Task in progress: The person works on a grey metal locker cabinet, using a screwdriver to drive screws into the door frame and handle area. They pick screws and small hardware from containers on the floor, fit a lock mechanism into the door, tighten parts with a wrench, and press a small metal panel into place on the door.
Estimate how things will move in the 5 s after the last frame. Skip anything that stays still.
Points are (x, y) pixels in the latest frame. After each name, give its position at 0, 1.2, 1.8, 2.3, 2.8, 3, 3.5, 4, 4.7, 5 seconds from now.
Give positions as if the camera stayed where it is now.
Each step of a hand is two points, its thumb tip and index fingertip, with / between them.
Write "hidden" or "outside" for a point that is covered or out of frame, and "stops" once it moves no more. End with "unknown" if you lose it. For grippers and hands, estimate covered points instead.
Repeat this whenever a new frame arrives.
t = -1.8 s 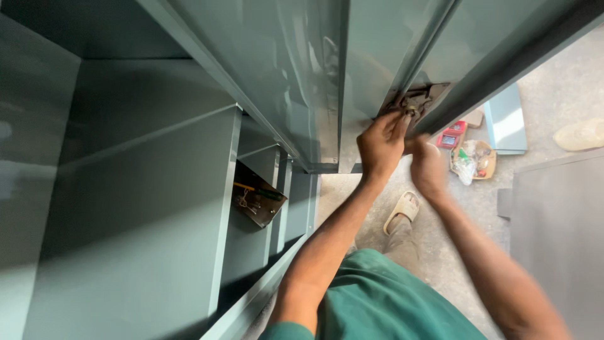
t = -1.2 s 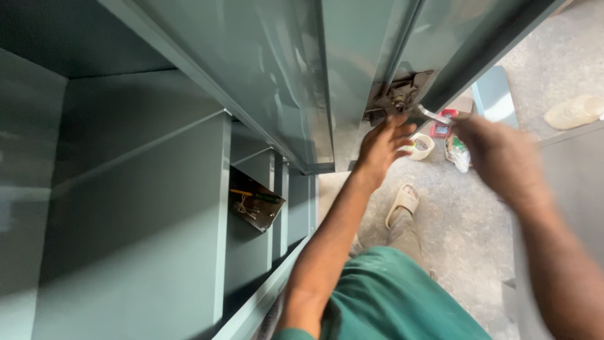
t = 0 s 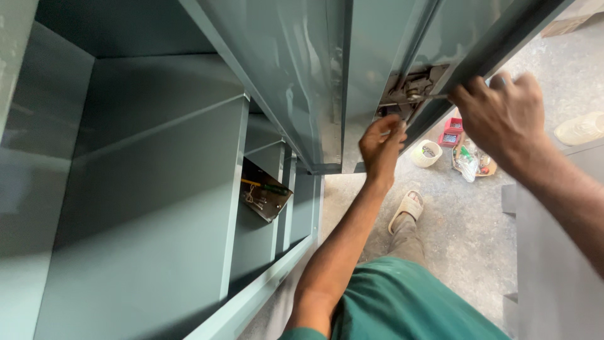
grey metal cabinet door with lock and handle: (363, 76) (345, 75) (348, 73) (343, 75) (350, 73) (350, 70) (337, 73) (337, 77) (351, 79) (350, 75)
left hand: (404, 122)/(398, 114) (436, 16)/(417, 21) (430, 21)/(425, 15) (430, 21)/(418, 17) (425, 23)/(428, 12) (435, 14)/(423, 14) (409, 35)/(406, 41) (404, 47)/(401, 51) (419, 53)/(416, 51) (413, 46)/(413, 49)
right hand: (460, 97)/(463, 97) (463, 101)/(459, 93) (453, 98)/(454, 94) (382, 125)/(367, 123) (464, 93)/(455, 88) (456, 89)/(458, 86) (376, 119)/(369, 112) (460, 104)/(458, 104) (454, 89)/(454, 80) (451, 91)/(465, 96)

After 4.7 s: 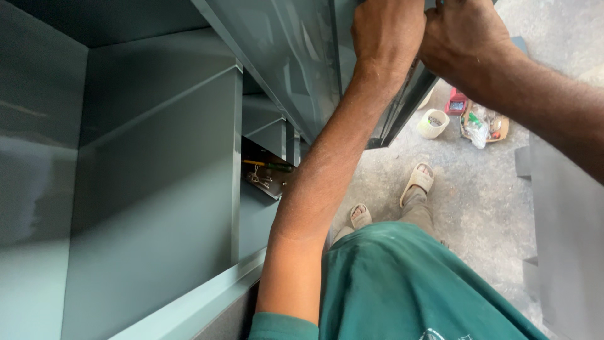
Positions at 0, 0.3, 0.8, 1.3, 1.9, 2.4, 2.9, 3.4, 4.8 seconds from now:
steel open-ended wrench: (437, 48) (436, 47) (436, 46) (436, 44) (439, 50) (404, 85) (432, 40) hidden (433, 51)
grey metal cabinet door with lock and handle: (344, 42) (343, 39) (332, 40) (344, 29) (346, 35) (338, 33) (348, 36) (349, 37) (343, 29)
left hand: (412, 4)/(409, 3) outside/(405, 1) outside outside outside outside outside outside outside
right hand: (451, 38)/(451, 28) (449, 42)/(464, 45) (376, 83)/(368, 81) (453, 40)/(453, 40) (449, 52)/(459, 51) (399, 83)/(386, 94) (449, 35)/(456, 38) (448, 51)/(462, 35) (438, 47)/(463, 57)

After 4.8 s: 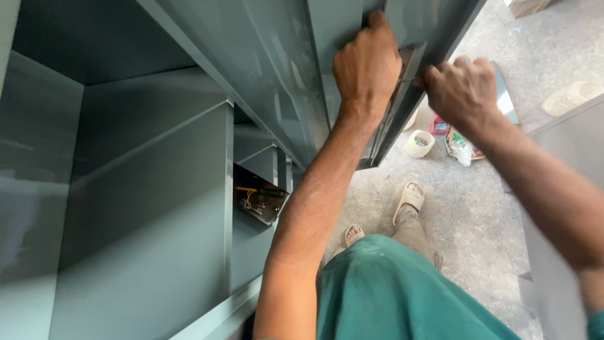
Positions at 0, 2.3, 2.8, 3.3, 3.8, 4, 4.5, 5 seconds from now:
steel open-ended wrench: (412, 81) hidden hidden hidden (264, 174) (264, 163) stops
grey metal cabinet door with lock and handle: (328, 61) hidden hidden (335, 104) stops
bunch of silver keys: (248, 205) (248, 205) (248, 205) (248, 205) (248, 205) (271, 200) (332, 185) (400, 169)
right hand: (416, 78)/(440, 87) (423, 91)/(429, 103) (397, 102)/(417, 97) (407, 152)/(411, 146) (271, 175)/(267, 167) (260, 197)/(250, 192) (283, 207)/(273, 210) (405, 184)/(397, 179)

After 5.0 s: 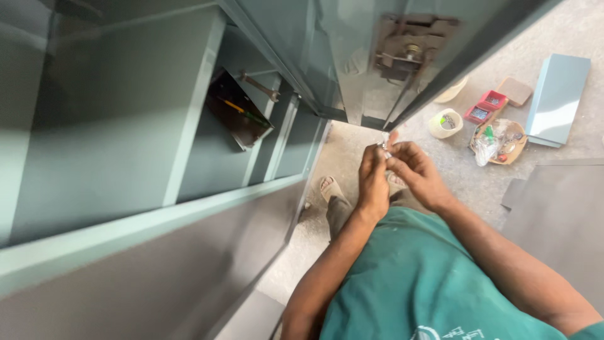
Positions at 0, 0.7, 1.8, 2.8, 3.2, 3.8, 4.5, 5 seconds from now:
grey metal cabinet door with lock and handle: (357, 38) (355, 27) (240, 146) (228, 157) (239, 156) (262, 138) (272, 124) (317, 71)
bunch of silver keys: (385, 151) hidden (340, 179) (299, 166) (293, 164) (327, 165) (328, 146) (416, 117)
left hand: (380, 151)/(388, 142) (398, 165)/(364, 132) (278, 180)/(262, 176) (270, 189)/(260, 183) (277, 187)/(272, 186) (298, 182)/(290, 175) (319, 169)/(315, 172) (395, 123)/(359, 99)
right hand: (391, 165)/(387, 156) outside (346, 176)/(337, 166) (297, 163)/(297, 161) (290, 163)/(290, 162) (310, 147)/(315, 164) (312, 132)/(321, 145) (375, 85)/(374, 88)

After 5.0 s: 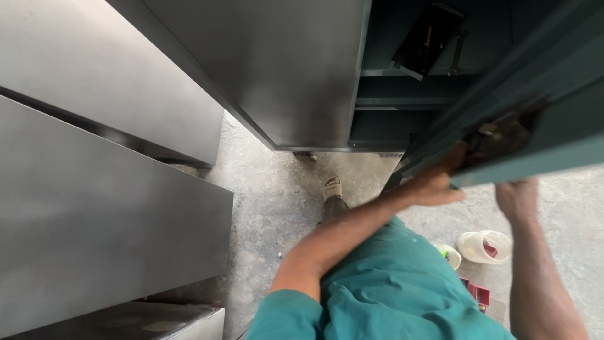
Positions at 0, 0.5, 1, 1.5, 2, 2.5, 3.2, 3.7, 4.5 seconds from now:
grey metal cabinet door with lock and handle: (505, 99) (525, 109) (552, 122) stops
bunch of silver keys: (482, 211) (534, 285) (398, 131) hidden hidden hidden hidden hidden hidden
yellow and green screwdriver: (428, 43) (428, 43) (428, 43) (442, 68) (457, 95) (412, 186) (437, 194) (421, 208) (410, 265)
small grey metal cover panel: (428, 41) (428, 41) (428, 41) (428, 41) (428, 41) (428, 41) (428, 41) (428, 41) (409, 65)
left hand: (465, 194)/(477, 153) (488, 219)/(484, 155) (402, 131)/(396, 114) (383, 102)/(385, 98) (414, 66)/(416, 53) (432, 55)/(434, 46) (419, 140)/(427, 144) (417, 200)/(422, 206) (391, 94)/(408, 83)
right hand: (494, 166)/(489, 166) (533, 233)/(525, 242) (419, 120)/(414, 137) (412, 70)/(427, 58) (442, 111)/(447, 110) (403, 175)/(389, 184) (421, 179)/(434, 179) (418, 211)/(432, 200) (401, 253)/(403, 246)

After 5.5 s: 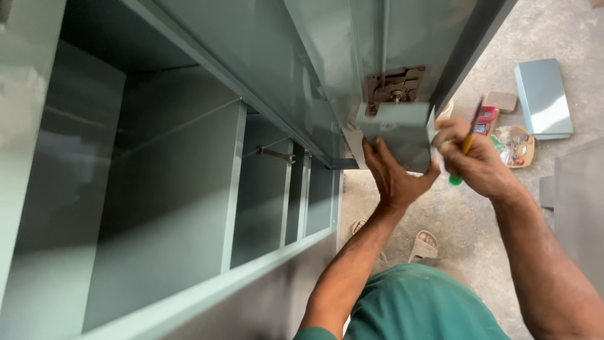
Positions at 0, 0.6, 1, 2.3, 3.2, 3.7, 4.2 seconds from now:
yellow and green screwdriver: (466, 147) (472, 219) (414, 196) hidden hidden hidden hidden
small grey metal cover panel: (398, 135) (399, 104) (392, 101) (393, 52) (397, 32) (398, 25) (400, 22)
small screw: hidden (440, 209) hidden hidden hidden (414, 25) (397, 17)
left hand: (432, 160)/(380, 138) (418, 126)/(380, 115) (391, 166)/(414, 165) (391, 122)/(373, 109) (397, 109)/(414, 76) (403, 89)/(413, 66) (403, 89)/(414, 62)
right hand: (448, 147)/(444, 151) (447, 211)/(441, 210) (415, 201)/(408, 187) unknown

